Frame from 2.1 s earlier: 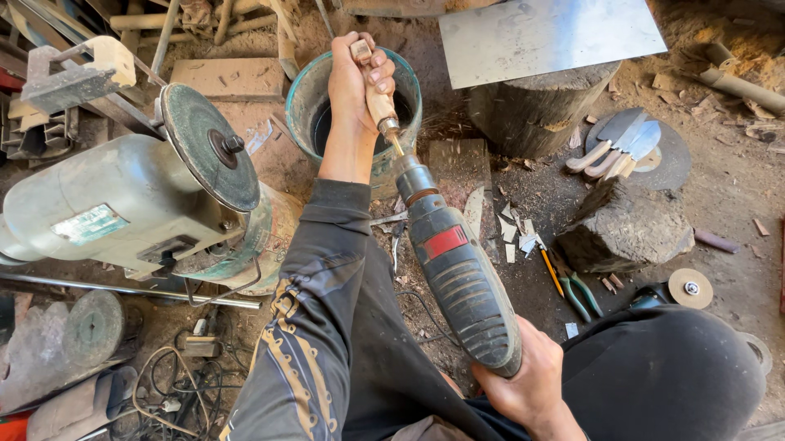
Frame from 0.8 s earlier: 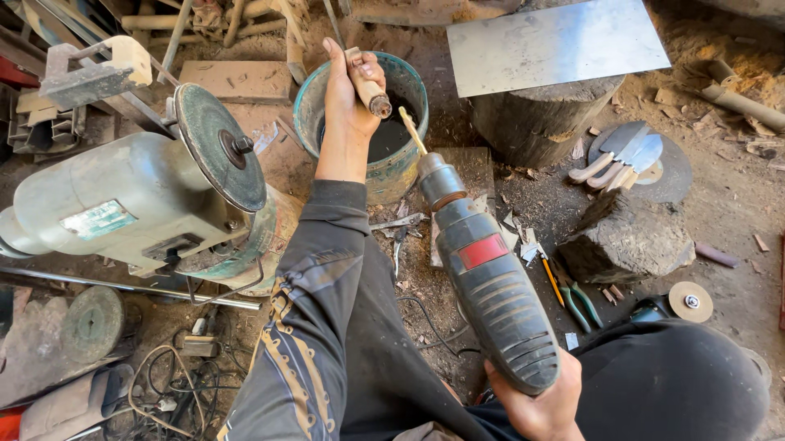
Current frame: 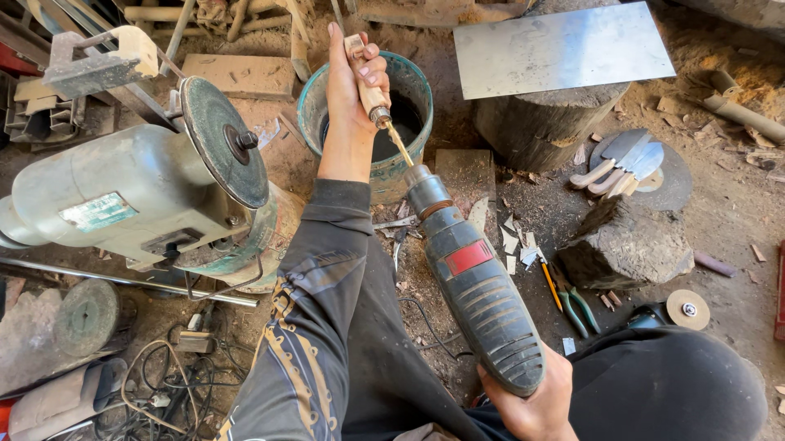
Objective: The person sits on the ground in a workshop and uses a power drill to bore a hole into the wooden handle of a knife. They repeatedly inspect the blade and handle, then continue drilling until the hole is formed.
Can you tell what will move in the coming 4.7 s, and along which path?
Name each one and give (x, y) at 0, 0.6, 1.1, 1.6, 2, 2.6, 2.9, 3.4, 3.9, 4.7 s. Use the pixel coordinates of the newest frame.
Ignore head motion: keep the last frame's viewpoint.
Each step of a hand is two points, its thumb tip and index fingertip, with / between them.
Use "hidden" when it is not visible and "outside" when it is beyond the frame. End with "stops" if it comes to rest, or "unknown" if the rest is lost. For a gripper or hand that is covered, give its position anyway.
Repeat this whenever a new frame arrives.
gray power drill with red label: (478, 287) (475, 287) (473, 287) (473, 284) (468, 283) (471, 271) (476, 279) (478, 283) (477, 281) (496, 278)
wooden knife handle with metal ferrule: (368, 85) (371, 85) (372, 85) (374, 85) (376, 88) (399, 95) (385, 93) (374, 98) (381, 101) (371, 69)
left hand: (330, 27)/(362, 38) (335, 25)/(365, 37) (338, 25)/(364, 39) (339, 28)/(362, 42) (343, 30)/(364, 45) (377, 45)/(390, 65) (359, 46)/(381, 58) (357, 59)/(365, 71) (364, 62)/(374, 73) (331, 45)/(357, 43)
right hand: (483, 365)/(490, 339) (483, 364)/(491, 339) (487, 370)/(491, 341) (487, 368)/(493, 336) (485, 367)/(493, 334) (490, 358)/(498, 321) (494, 361)/(501, 328) (487, 360)/(493, 337) (485, 361)/(492, 333) (494, 362)/(501, 345)

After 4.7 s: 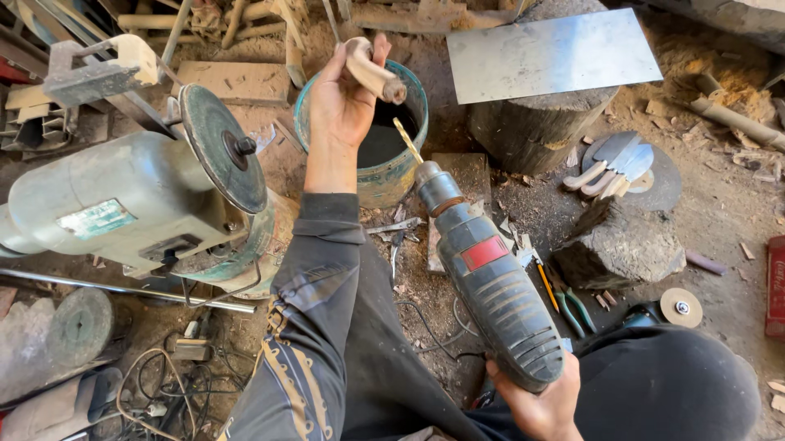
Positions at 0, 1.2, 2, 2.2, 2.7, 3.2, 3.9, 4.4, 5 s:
gray power drill with red label: (494, 282) (475, 287) (487, 273) (490, 271) (486, 277) (485, 273) (495, 269) (493, 270) (486, 275)
wooden knife handle with metal ferrule: (372, 74) (361, 99) (380, 122) (382, 121) (384, 121) (389, 124) stops
left hand: (332, 49)/(358, 48) (336, 52)/(346, 61) (348, 79)/(361, 95) (348, 82)/(360, 97) (358, 76)/(366, 92) (362, 85)/(369, 99) (357, 93)/(369, 103) (356, 94)/(368, 105) (369, 82)/(374, 94)
right hand: (492, 365)/(500, 348) (476, 369)/(480, 353) (477, 359)/(480, 332) (476, 360)/(480, 337) (474, 367)/(478, 338) (471, 359)/(475, 335) (482, 358)/(480, 340) (481, 360)/(478, 344) (478, 365)/(479, 336)

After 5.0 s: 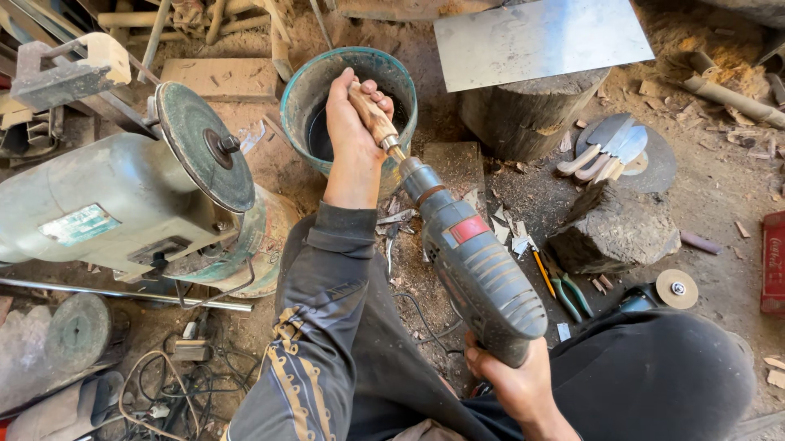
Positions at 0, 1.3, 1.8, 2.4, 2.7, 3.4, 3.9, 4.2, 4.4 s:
wooden knife handle with metal ferrule: (372, 115) (371, 116) (368, 114) (366, 119) (364, 118) (340, 102) (335, 106) (339, 111) (349, 116)
left hand: (348, 69)/(354, 82) (339, 86)/(351, 97) (342, 67)/(349, 80) (333, 88)/(345, 98) (335, 81)/(347, 94) (311, 61)/(321, 71) (295, 65)/(310, 76) (294, 80)/(312, 89) (303, 83)/(320, 93)
right hand: (472, 354)/(473, 325) (472, 350)/(469, 336) (475, 358)/(474, 328) (473, 353)/(469, 336) (472, 359)/(471, 341) (476, 370)/(483, 339) (479, 362)/(478, 348) (482, 358)/(480, 343) (479, 351)/(478, 339)

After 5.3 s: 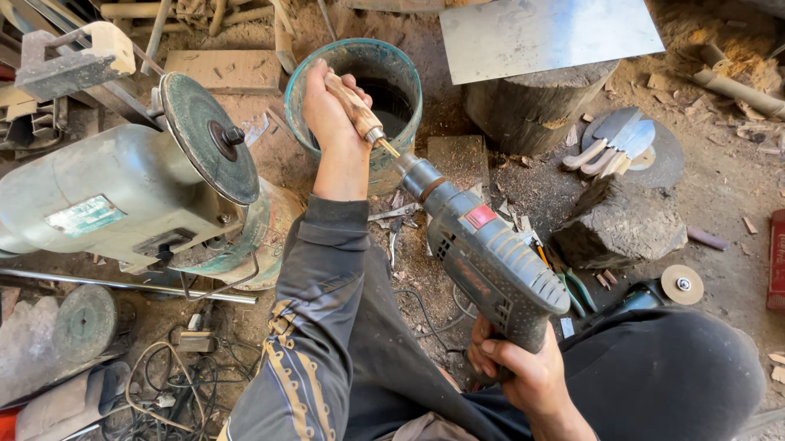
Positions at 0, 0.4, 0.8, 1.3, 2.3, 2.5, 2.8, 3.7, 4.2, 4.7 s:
gray power drill with red label: (488, 255) (482, 253) (483, 253) (502, 272) (480, 256) (478, 223) stops
wooden knife handle with metal ferrule: (355, 108) (359, 114) (361, 115) (343, 98) (361, 106) (377, 100) (362, 73) (362, 103) stops
left hand: (320, 63)/(331, 70) (316, 84)/(333, 92) (318, 80)/(334, 89) (318, 60)/(336, 71) (319, 62)/(331, 72) (335, 61)/(346, 67) (324, 45)/(338, 48) (324, 78)/(340, 84) (317, 74)/(331, 80) (321, 78)/(336, 86)
right hand: (489, 349)/(485, 333) (479, 347)/(476, 331) (480, 345)/(477, 331) (491, 363)/(496, 334) (478, 349)/(473, 328) (463, 313)/(458, 292) unknown

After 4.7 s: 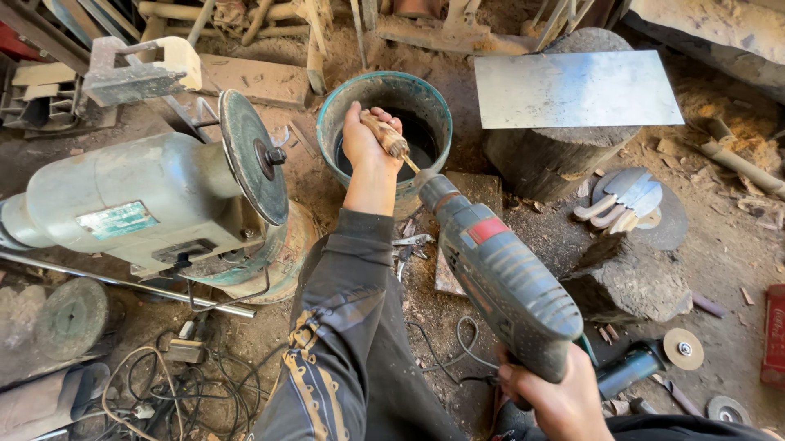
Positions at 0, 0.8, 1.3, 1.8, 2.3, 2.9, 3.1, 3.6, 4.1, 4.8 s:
gray power drill with red label: (500, 265) (500, 288) (507, 267) (506, 266) (517, 265) (515, 267) (513, 266) (514, 266) (525, 270) (522, 271)
wooden knife handle with metal ferrule: (384, 134) (376, 134) (375, 127) (383, 138) (397, 137) (394, 139) (395, 138) (391, 140) (405, 144) (398, 141)
left hand: (354, 104)/(367, 113) (358, 95)/(368, 106) (338, 101)/(353, 108) (338, 120)/(359, 125) (363, 101)/(373, 107) (359, 106)/(369, 111) (360, 105)/(371, 111) (354, 117)/(368, 123) (372, 106)/(379, 111) (360, 115)/(372, 121)
right hand: (508, 376)/(509, 355) (515, 393)/(516, 360) (504, 373)/(503, 355) (501, 366)/(497, 351) (518, 366)/(514, 346) (515, 366)/(509, 347) (512, 366)/(507, 347) (515, 366)/(507, 347) (524, 369)/(519, 352) (518, 374)/(515, 355)

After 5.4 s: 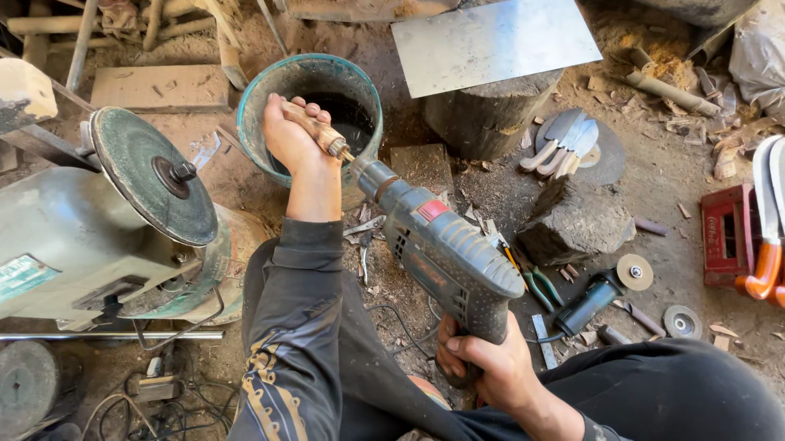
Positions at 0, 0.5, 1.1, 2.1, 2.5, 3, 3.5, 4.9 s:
gray power drill with red label: (446, 247) (424, 258) (672, 198) (422, 212) (404, 191) (404, 197) (410, 194) (410, 194)
wooden knife handle with metal ferrule: (315, 127) (313, 130) (305, 127) (386, 149) (376, 111) (368, 102) (353, 103) (428, 212)
rusty bare knife blade: hidden hidden (443, 218) (443, 218) (443, 218) (443, 218) (443, 216) (621, 139)
left hand: (271, 99)/(282, 104) (272, 103)/(287, 109) (265, 103)/(284, 110) (386, 134)/(365, 138) (373, 125)/(352, 121) (376, 128)/(347, 87) (363, 118)/(358, 105) (440, 237)/(445, 204)
right hand: (456, 349)/(450, 333) (453, 350)/(447, 338) (467, 343)/(459, 336) (446, 241)/(444, 240) (415, 230)/(412, 226) (422, 244)/(423, 255) (446, 243)/(466, 238) (539, 178)/(528, 183)

